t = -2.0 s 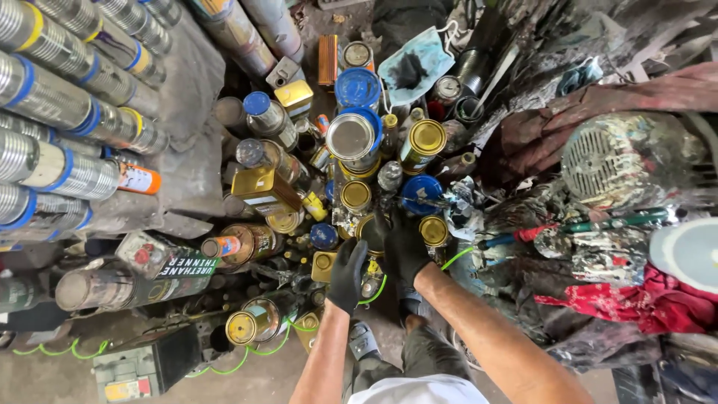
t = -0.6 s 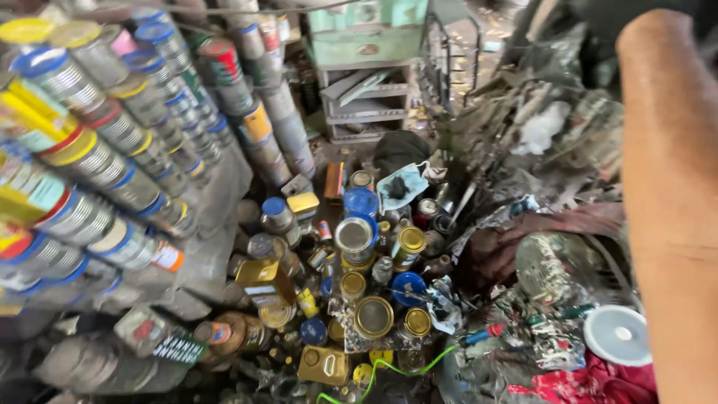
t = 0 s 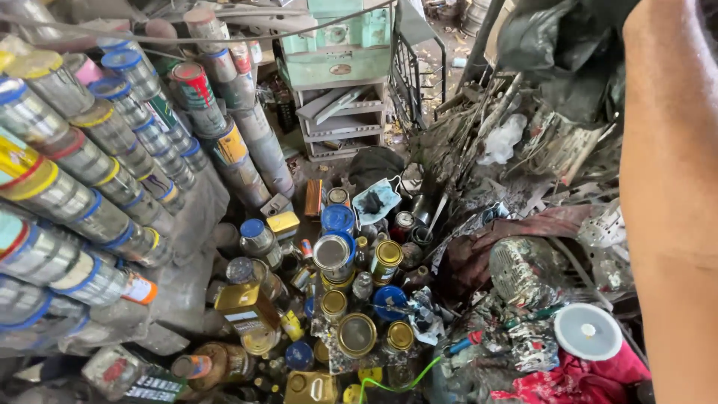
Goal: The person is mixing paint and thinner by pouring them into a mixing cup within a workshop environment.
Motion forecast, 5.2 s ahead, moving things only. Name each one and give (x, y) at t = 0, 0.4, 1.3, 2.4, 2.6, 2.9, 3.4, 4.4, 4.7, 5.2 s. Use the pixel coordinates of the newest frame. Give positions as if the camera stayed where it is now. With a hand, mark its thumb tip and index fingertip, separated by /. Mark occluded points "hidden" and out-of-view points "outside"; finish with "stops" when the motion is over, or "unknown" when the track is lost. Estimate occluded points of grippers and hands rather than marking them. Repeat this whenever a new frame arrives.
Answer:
black plastic bag: hidden (487, 173) outside outside outside outside outside outside outside outside

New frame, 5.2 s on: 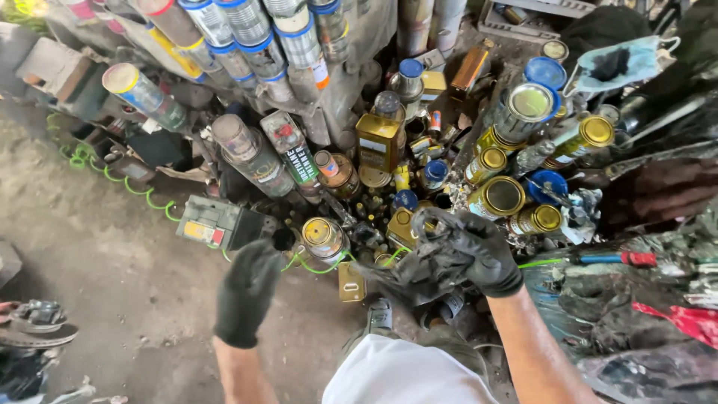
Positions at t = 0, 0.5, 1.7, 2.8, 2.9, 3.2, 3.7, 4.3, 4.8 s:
black plastic bag: (426, 265) (423, 280) (366, 249) (373, 251) (377, 257) (385, 210) (403, 291) (409, 296) (413, 304)
small red bottle: hidden hidden hidden hidden hidden (391, 248) (446, 232) (414, 243) (411, 255)
small white bottle cap: hidden hidden hidden hidden hidden (403, 258) (454, 213) (419, 230) (424, 246)
left hand: (279, 262)/(267, 244) (442, 259)/(440, 232) (349, 214)/(359, 202) (364, 238)/(364, 239) (366, 236)/(366, 238) (385, 216)/(388, 190) (370, 226)/(388, 216) (407, 239)/(423, 238) (404, 236)/(426, 242)
right hand: (461, 239)/(447, 216) (426, 240)/(426, 214) (519, 275)/(525, 262) (376, 273)/(382, 257) (384, 275)/(388, 258) (399, 272)/(398, 254) (455, 238)/(444, 223) (416, 255)/(425, 221) (420, 255)/(415, 231)

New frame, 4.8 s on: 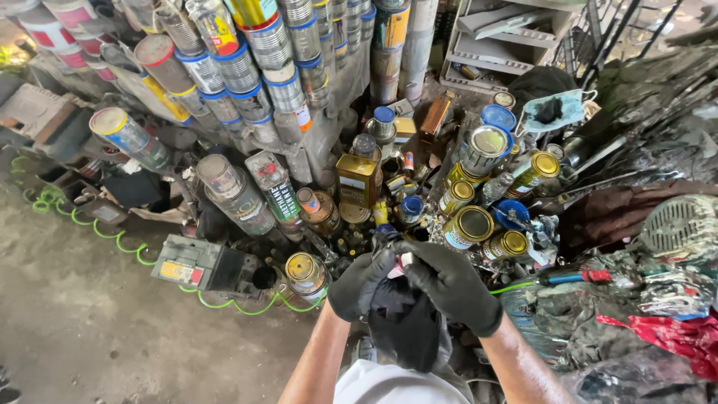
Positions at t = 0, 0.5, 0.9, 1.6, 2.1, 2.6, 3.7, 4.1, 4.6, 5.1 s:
black plastic bag: (402, 318) (388, 308) (363, 316) (349, 306) (352, 311) (353, 303) (347, 294) stops
small red bottle: (396, 269) (381, 259) (373, 267) (355, 262) (369, 270) (387, 268) stops
small white bottle cap: (407, 259) (392, 248) (378, 257) (383, 256) (398, 265) (398, 267) (390, 269) stops
left hand: (389, 253)/(409, 258) (373, 247)/(392, 255) (366, 259)/(377, 262) (338, 263)/(355, 258) (360, 285)/(366, 257) (373, 281)/(377, 254) (372, 268)/(365, 261) stops
right hand: (405, 267)/(399, 246) (450, 273)/(448, 257) (376, 269)/(375, 250) (386, 266)/(385, 245) (399, 281)/(395, 253) (394, 282)/(398, 255) (385, 282)/(389, 261) stops

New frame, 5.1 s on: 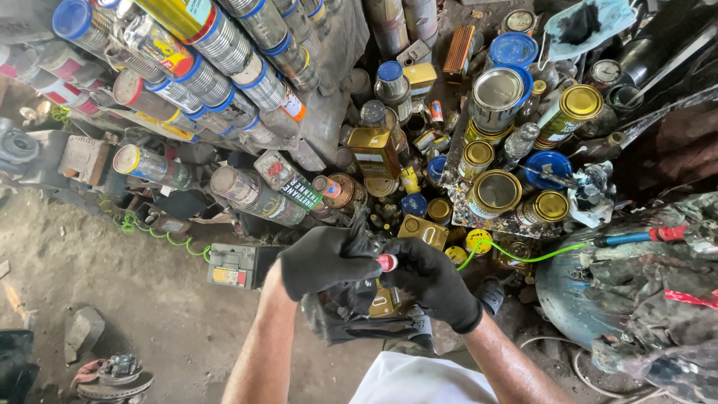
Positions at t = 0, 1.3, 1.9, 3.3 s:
black plastic bag: (346, 301) (350, 299) (350, 301) (385, 282)
small white bottle cap: (390, 263) (393, 261) (393, 262) (500, 181)
left hand: (371, 272)/(366, 261) (370, 269)/(366, 261) (362, 277)/(361, 266) (384, 272)/(387, 267)
right hand: (388, 282)/(386, 252) (391, 282)/(389, 252) (395, 279)/(393, 253) (495, 180)/(497, 170)

